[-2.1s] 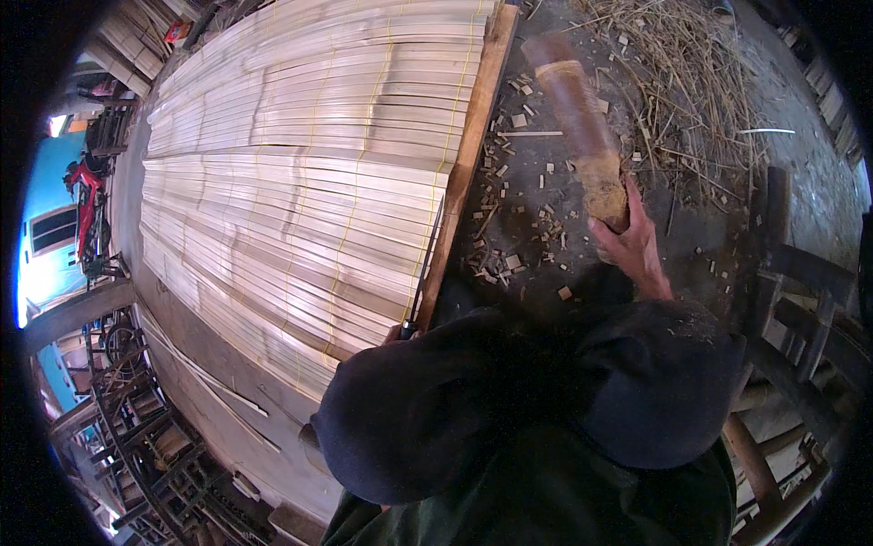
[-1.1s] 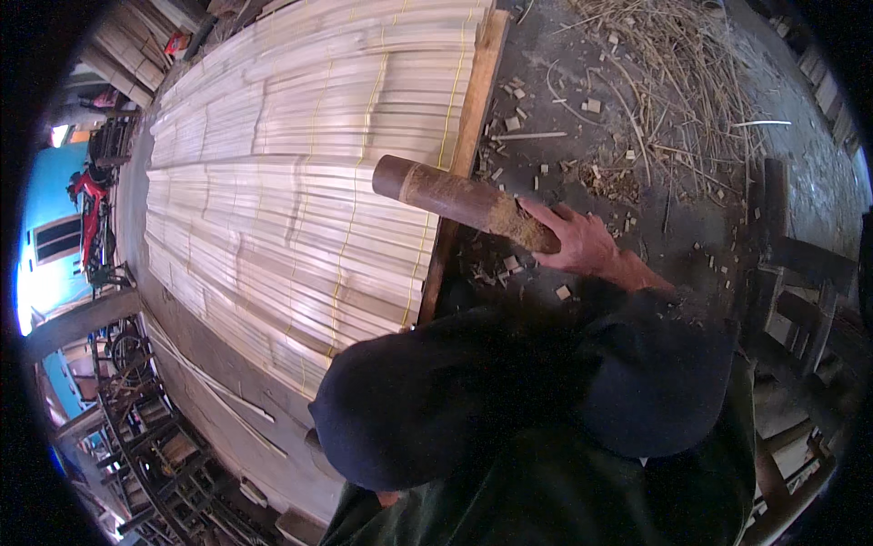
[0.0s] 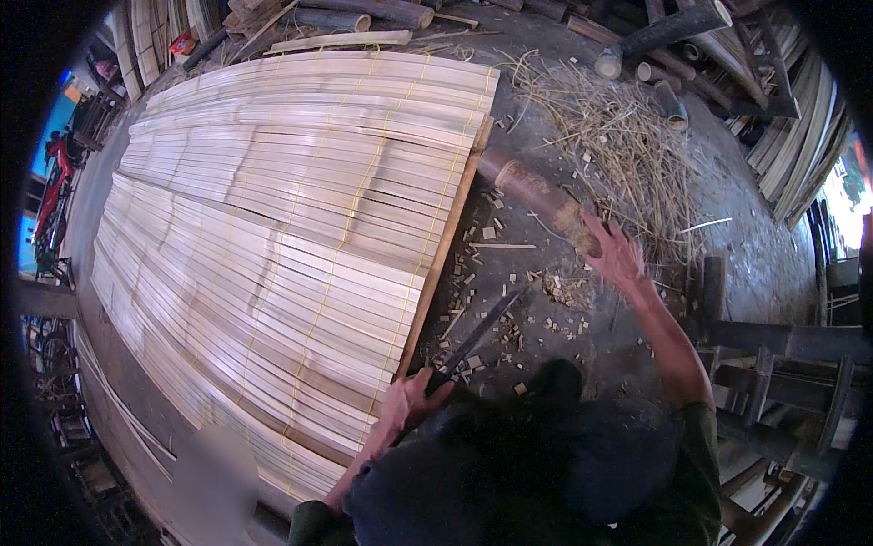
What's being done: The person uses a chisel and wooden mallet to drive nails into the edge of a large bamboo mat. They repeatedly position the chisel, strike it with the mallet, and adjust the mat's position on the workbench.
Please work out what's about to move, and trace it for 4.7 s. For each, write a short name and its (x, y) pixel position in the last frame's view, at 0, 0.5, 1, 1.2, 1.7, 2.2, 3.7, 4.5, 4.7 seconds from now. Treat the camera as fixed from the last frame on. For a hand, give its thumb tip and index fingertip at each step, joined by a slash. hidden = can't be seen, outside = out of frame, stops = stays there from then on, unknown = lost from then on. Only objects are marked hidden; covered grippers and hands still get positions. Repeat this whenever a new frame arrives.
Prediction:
wooden club mallet: (540, 199) (617, 238) (631, 240) stops
long black-handled knife: (473, 337) (523, 320) (508, 327) stops
large bamboo slat mat: (259, 225) (259, 225) (259, 225) (259, 225) (274, 308) (250, 273) (258, 253) (272, 215) (271, 217)
left hand: (442, 381)/(432, 377) (511, 352)/(502, 329) (439, 409)/(432, 397) (416, 428)/(407, 416) (394, 451)/(347, 432) (425, 378)/(389, 342) (357, 462)/(337, 441) (373, 448)/(343, 433) (371, 449)/(342, 434)
right hand: (592, 260)/(592, 213) (619, 289)/(638, 261) (449, 300)/(445, 301) (429, 299)/(430, 307) (403, 262)/(411, 265) (507, 111)/(506, 119) (444, 73)/(461, 84) (451, 110)/(470, 122) (451, 115)/(465, 138)

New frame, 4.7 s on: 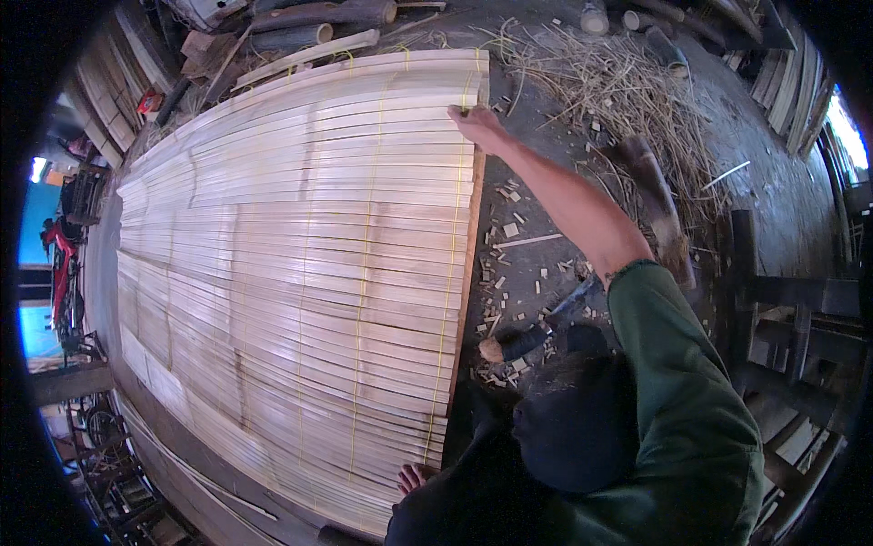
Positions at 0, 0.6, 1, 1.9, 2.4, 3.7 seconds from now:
wooden club mallet: (659, 207) (659, 207) (659, 207) (659, 207) (647, 196) (634, 176)
long black-handled knife: (548, 322) (548, 322) (548, 322) (567, 314) (482, 282) (469, 211)
left hand: (432, 460)/(401, 450) (437, 366)/(400, 344) (448, 307)/(414, 281) (548, 352)/(536, 326) (487, 311)/(485, 321) (464, 248)/(453, 264)
right hand: (443, 108)/(464, 128) (449, 129)/(480, 94) (455, 106)/(478, 85) (587, 301)/(585, 284) (658, 262)/(685, 226) (636, 264)/(671, 219)

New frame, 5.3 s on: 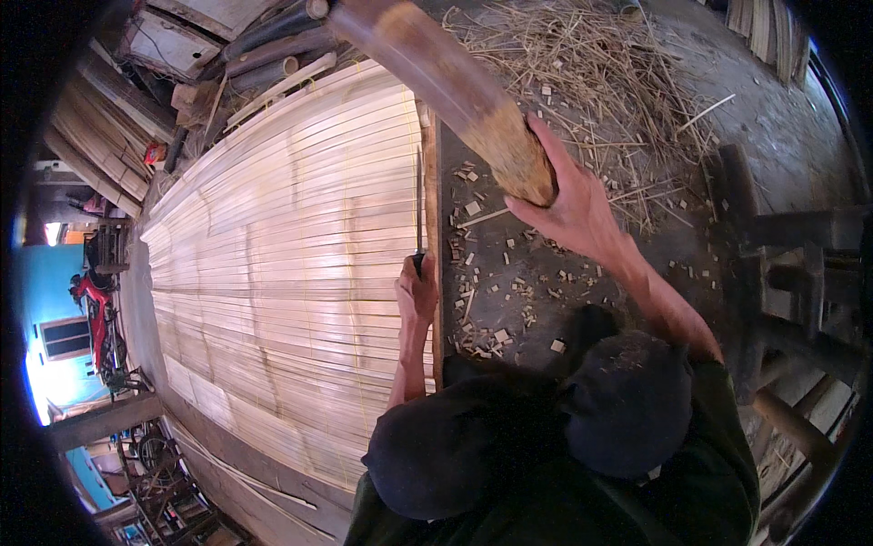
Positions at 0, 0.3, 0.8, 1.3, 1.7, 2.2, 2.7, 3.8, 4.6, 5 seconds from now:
wooden club mallet: (457, 93) (464, 54) (493, 96) (486, 114) (473, 107) (448, 171) (495, 171) (451, 171) (500, 183) (519, 218)
long black-handled knife: (419, 218) (414, 210) (420, 210) (425, 212) (424, 219) (431, 221) (418, 225) (439, 239) (409, 259) (407, 278)
left hand: (428, 255)/(426, 263) (427, 247)/(429, 260) (431, 244)/(433, 255) (433, 248)/(431, 263) (435, 251)/(435, 265) (443, 253)/(435, 265) (427, 259)/(426, 276) (447, 275)/(439, 285) (418, 298)/(421, 312) (417, 320)/(418, 330)
right hand: (516, 202)/(535, 115) (461, 132)/(507, 3) (522, 198)/(556, 108) (521, 222)/(552, 139) (519, 218)/(549, 129) (505, 231)/(504, 168) (532, 249)/(548, 186) (505, 231)/(503, 168) (534, 262)/(552, 202) (531, 281)/(550, 236)

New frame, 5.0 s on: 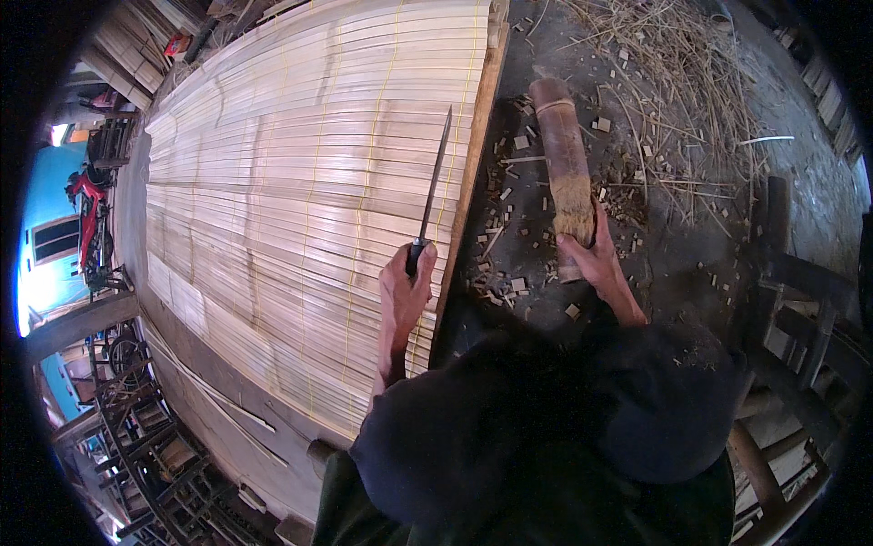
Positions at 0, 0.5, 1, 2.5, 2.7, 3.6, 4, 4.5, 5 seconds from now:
wooden club mallet: (565, 167) (564, 167) (564, 169) (629, 161) stops
long black-handled knife: (431, 198) (454, 188) (447, 231) (554, 235) stops
large bamboo slat mat: (293, 188) (293, 188) (293, 188) (293, 188) (293, 188) (286, 244) (302, 206) (282, 188) (298, 154)
left hand: (432, 246)/(429, 260) (455, 232)/(451, 252) (446, 274)/(439, 282) (380, 349)/(368, 341) (350, 420)/(343, 430) (324, 427)/(340, 417) (343, 357)/(348, 348) (364, 344)/(373, 342) (359, 338)/(358, 338)
right hand: (561, 236)/(589, 195) (557, 238)/(586, 196) (559, 237)/(586, 195) (485, 222)/(482, 219) (473, 230)/(469, 229) (412, 198)/(418, 204) outside/(417, 13) outside (459, 25)/(466, 38)

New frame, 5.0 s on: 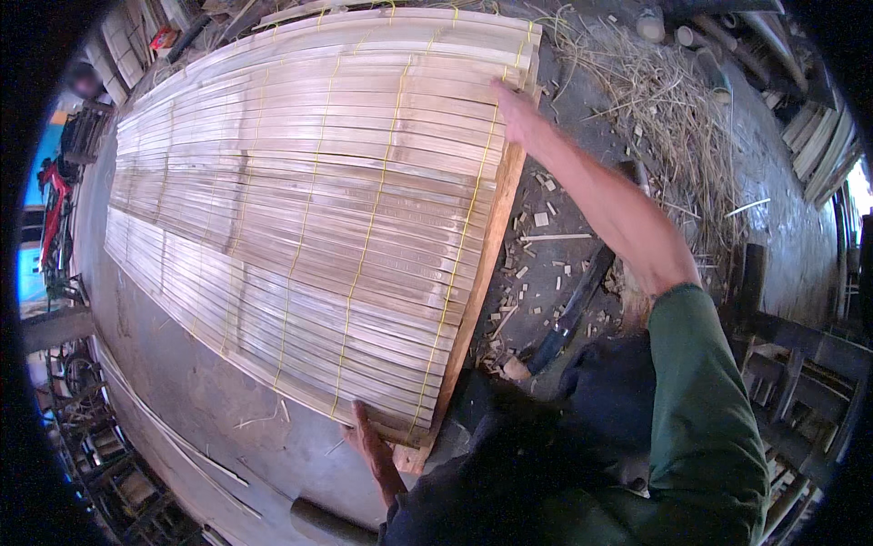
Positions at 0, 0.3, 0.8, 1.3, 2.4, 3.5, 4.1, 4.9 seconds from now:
long black-handled knife: (569, 314) (569, 314) (569, 314) (569, 314) (569, 314) (581, 296) (542, 290) (508, 258)
large bamboo slat mat: (293, 198) (305, 182) (291, 206) (284, 213) (296, 181) (290, 202) stops
left hand: (356, 404)/(349, 400) (349, 408)/(344, 397) (348, 404)/(348, 398) (350, 402)/(354, 403) (346, 404)/(346, 400) (548, 348)/(545, 316) (539, 329)/(516, 318) (513, 293)/(504, 290)
right hand: (488, 73)/(487, 87) (445, 303)/(441, 268) (495, 201)/(497, 222) (500, 137)/(495, 149) (426, 129)/(421, 104) (621, 295)/(661, 262) (638, 291)/(625, 279) (632, 297)/(622, 290)

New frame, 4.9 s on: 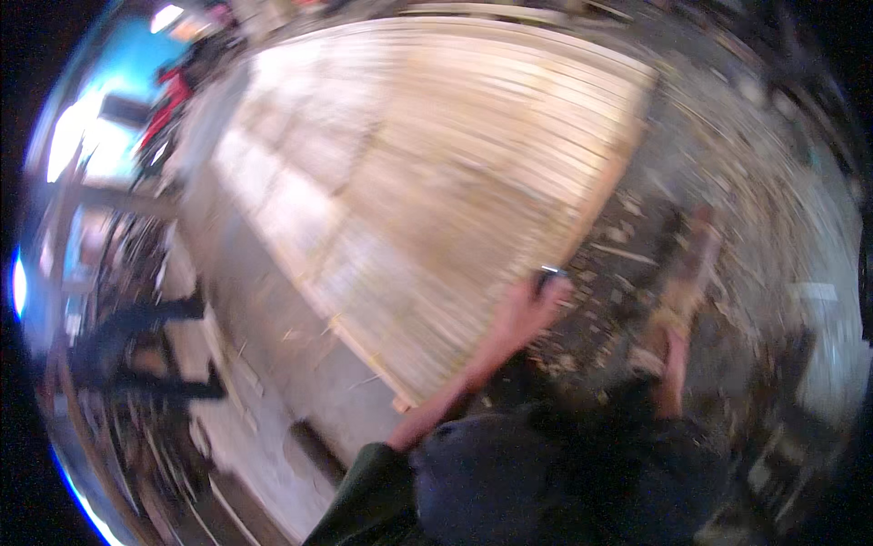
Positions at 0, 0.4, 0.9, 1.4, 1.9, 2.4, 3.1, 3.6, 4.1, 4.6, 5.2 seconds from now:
wooden club mallet: (686, 280) (673, 275) (671, 274) (670, 269) (736, 169) (644, 209) (632, 251) (634, 252) (797, 175) (616, 206) (663, 187)
long black-handled knife: (566, 246) (562, 217) (561, 224) (555, 228) (553, 232) (561, 219) (548, 251) (546, 254) (539, 259) (549, 260) (535, 267)
left hand: (564, 281)/(557, 281) (531, 262)/(516, 278) (531, 266)/(516, 279) (530, 268)/(513, 277) (530, 272)/(518, 276) (530, 258)/(513, 276) (516, 292)/(503, 303) (516, 293)/(503, 302) (515, 300)/(497, 304) (521, 302)/(498, 298) (503, 311)/(487, 312)
right hand: (673, 329)/(667, 322) (657, 318)/(660, 306) (653, 317)/(660, 308) (648, 313)/(667, 296) (652, 221)/(718, 180) (625, 293)/(662, 252) (606, 317)/(639, 290) (608, 317)/(641, 290) (694, 209)/(769, 176) (610, 296)/(645, 250) (628, 269)/(678, 216)

